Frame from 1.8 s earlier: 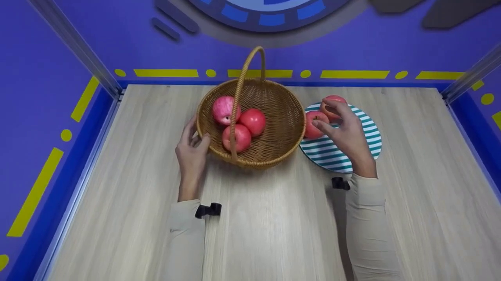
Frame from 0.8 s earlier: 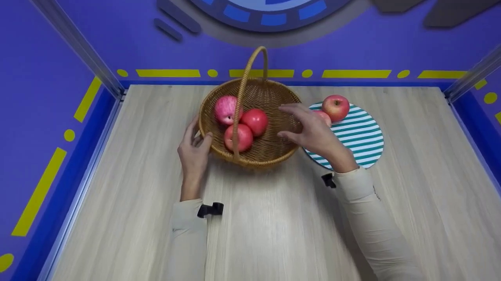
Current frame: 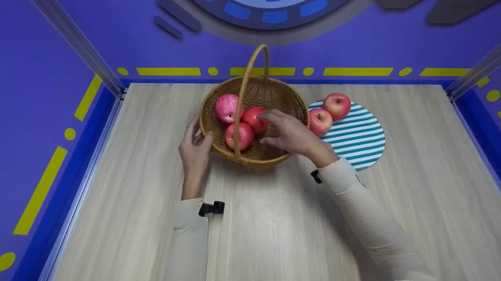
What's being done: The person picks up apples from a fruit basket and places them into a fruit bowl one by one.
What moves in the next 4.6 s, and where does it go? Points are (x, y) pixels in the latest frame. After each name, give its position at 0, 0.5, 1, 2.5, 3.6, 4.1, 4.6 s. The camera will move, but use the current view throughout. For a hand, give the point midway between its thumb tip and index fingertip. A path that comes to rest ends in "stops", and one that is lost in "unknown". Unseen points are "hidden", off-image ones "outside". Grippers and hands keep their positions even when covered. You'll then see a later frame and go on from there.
pinkish-red apple: (240, 137) (240, 137) (239, 137) (249, 132) (277, 113) (296, 113) (308, 112)
right hand: (261, 133) (248, 138) (245, 141) (251, 136) (279, 117) (299, 117) (311, 115)

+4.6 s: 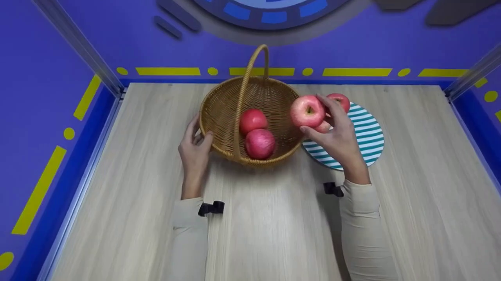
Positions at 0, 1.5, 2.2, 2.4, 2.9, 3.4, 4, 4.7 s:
pinkish-red apple: (308, 112) (354, 114) (351, 122) (350, 124) (348, 126) stops
right hand: (311, 115) (358, 117) (355, 123) (355, 125) (353, 128) stops

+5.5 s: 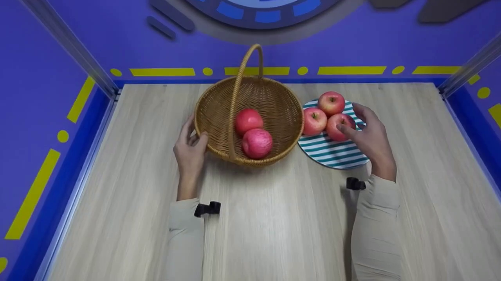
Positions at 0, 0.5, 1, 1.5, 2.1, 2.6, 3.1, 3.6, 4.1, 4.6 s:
right hand: (347, 118) (339, 118) (328, 116) (309, 116) (281, 128) (269, 136) (261, 140) stops

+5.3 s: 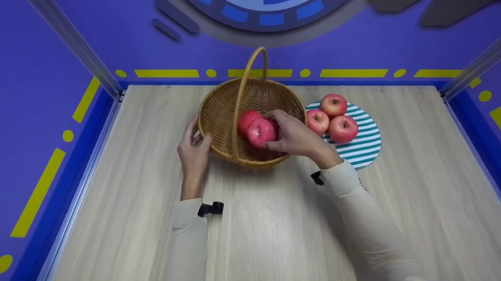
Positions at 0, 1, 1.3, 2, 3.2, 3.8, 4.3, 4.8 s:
streaked pink apple: (261, 133) (282, 123) (288, 122) (313, 113) (369, 104) (377, 112) (375, 117) (374, 122)
right hand: (265, 135) (286, 125) (292, 124) (319, 115) (376, 107) (385, 113) (384, 117) (383, 121)

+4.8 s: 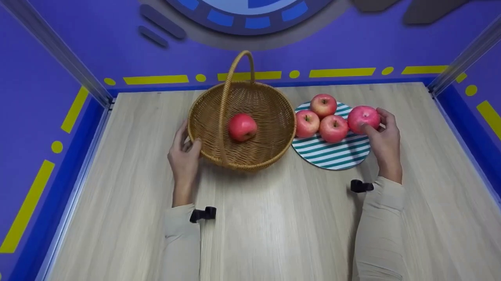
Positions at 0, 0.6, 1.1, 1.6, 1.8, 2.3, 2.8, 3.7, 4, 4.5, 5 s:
right hand: (373, 119) (370, 122) (372, 123) (374, 123) (377, 120) (377, 112) (364, 111) (318, 114) (304, 112) (277, 116) (268, 120)

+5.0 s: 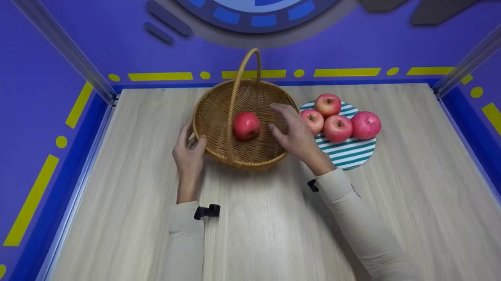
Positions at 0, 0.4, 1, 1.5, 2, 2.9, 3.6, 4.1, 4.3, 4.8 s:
deep red apple: (247, 126) (247, 126) (247, 126) (258, 148) (256, 146) (255, 142) (260, 129) (272, 123) (278, 123) (298, 118)
right hand: (273, 119) (273, 124) (267, 137) (261, 145) (257, 146) (256, 142) (262, 133) (275, 128) (282, 126) (303, 122)

